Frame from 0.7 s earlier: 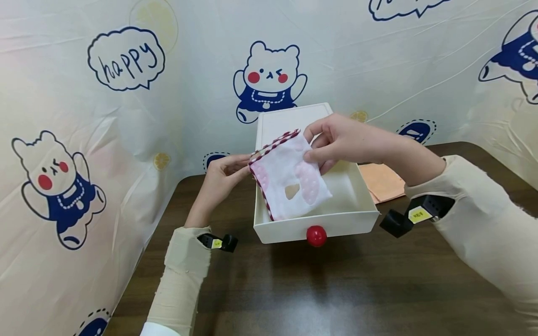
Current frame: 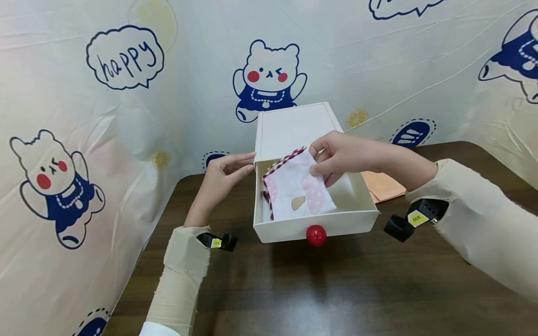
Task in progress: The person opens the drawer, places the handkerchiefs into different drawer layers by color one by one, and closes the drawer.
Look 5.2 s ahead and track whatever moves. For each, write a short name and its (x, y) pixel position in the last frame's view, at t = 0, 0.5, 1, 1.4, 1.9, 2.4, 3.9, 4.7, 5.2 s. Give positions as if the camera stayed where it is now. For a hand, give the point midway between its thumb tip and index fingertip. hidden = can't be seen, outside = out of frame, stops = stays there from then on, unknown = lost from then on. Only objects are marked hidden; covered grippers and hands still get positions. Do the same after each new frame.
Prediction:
right hand: (304, 170) (304, 173) (303, 175) (306, 177) (310, 180) (315, 183) (324, 179) (330, 162) (345, 155)

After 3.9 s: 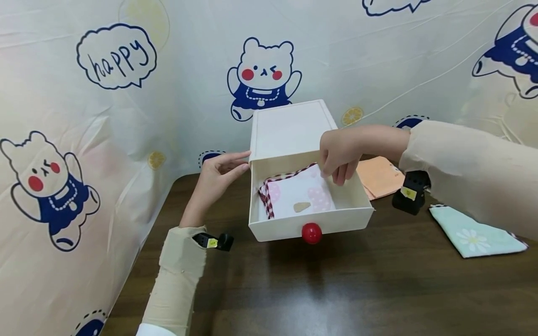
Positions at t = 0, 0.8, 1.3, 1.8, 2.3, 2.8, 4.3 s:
right hand: (319, 177) (324, 160) (340, 152) (353, 157) (360, 169) (370, 180) (389, 224)

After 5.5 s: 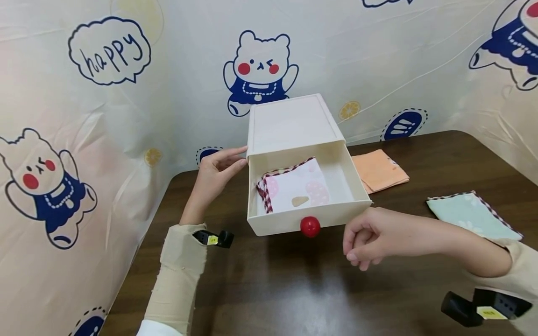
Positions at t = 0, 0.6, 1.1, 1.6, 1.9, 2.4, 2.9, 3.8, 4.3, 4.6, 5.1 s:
white drawer with red knob: (309, 217) (309, 217) (309, 217) (308, 216) (307, 213) (306, 205) (306, 196) (300, 173) (298, 165) stops
right hand: (342, 259) (320, 261) (306, 248) (300, 242) (299, 239) (297, 229) (298, 219) (291, 193) (288, 183) (288, 179) (287, 177)

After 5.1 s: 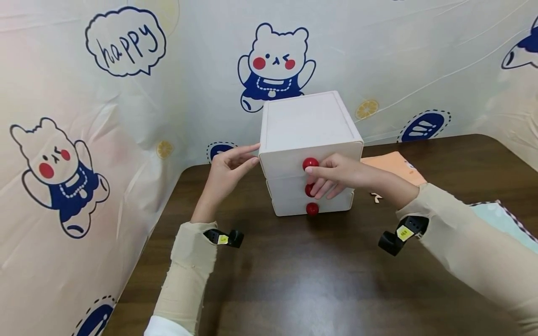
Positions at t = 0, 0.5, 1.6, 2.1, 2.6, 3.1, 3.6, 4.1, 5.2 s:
right hand: (300, 177) (299, 178) (308, 188) (313, 192) (316, 195) (312, 199) (309, 200) stops

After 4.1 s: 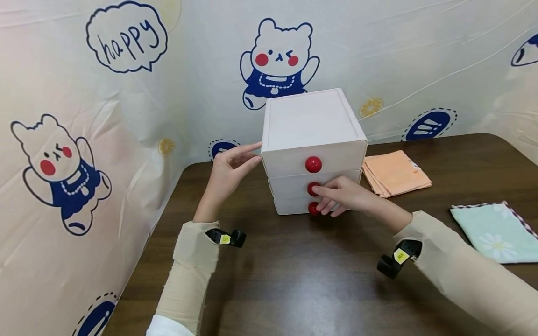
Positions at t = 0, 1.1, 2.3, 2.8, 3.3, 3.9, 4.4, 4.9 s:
white drawer with red knob: (314, 186) (315, 191) (318, 202) (320, 210) (321, 218) (323, 227) (323, 232) (322, 236)
right hand: (308, 196) (308, 200) (311, 215) (314, 226) (315, 236) (318, 246) (316, 250) (315, 255)

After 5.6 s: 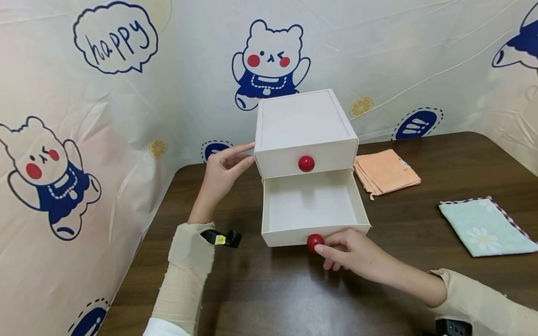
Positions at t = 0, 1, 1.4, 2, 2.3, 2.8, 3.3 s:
right hand: (308, 254) (328, 267) (346, 261) (364, 244) (378, 231) (398, 217) (428, 206)

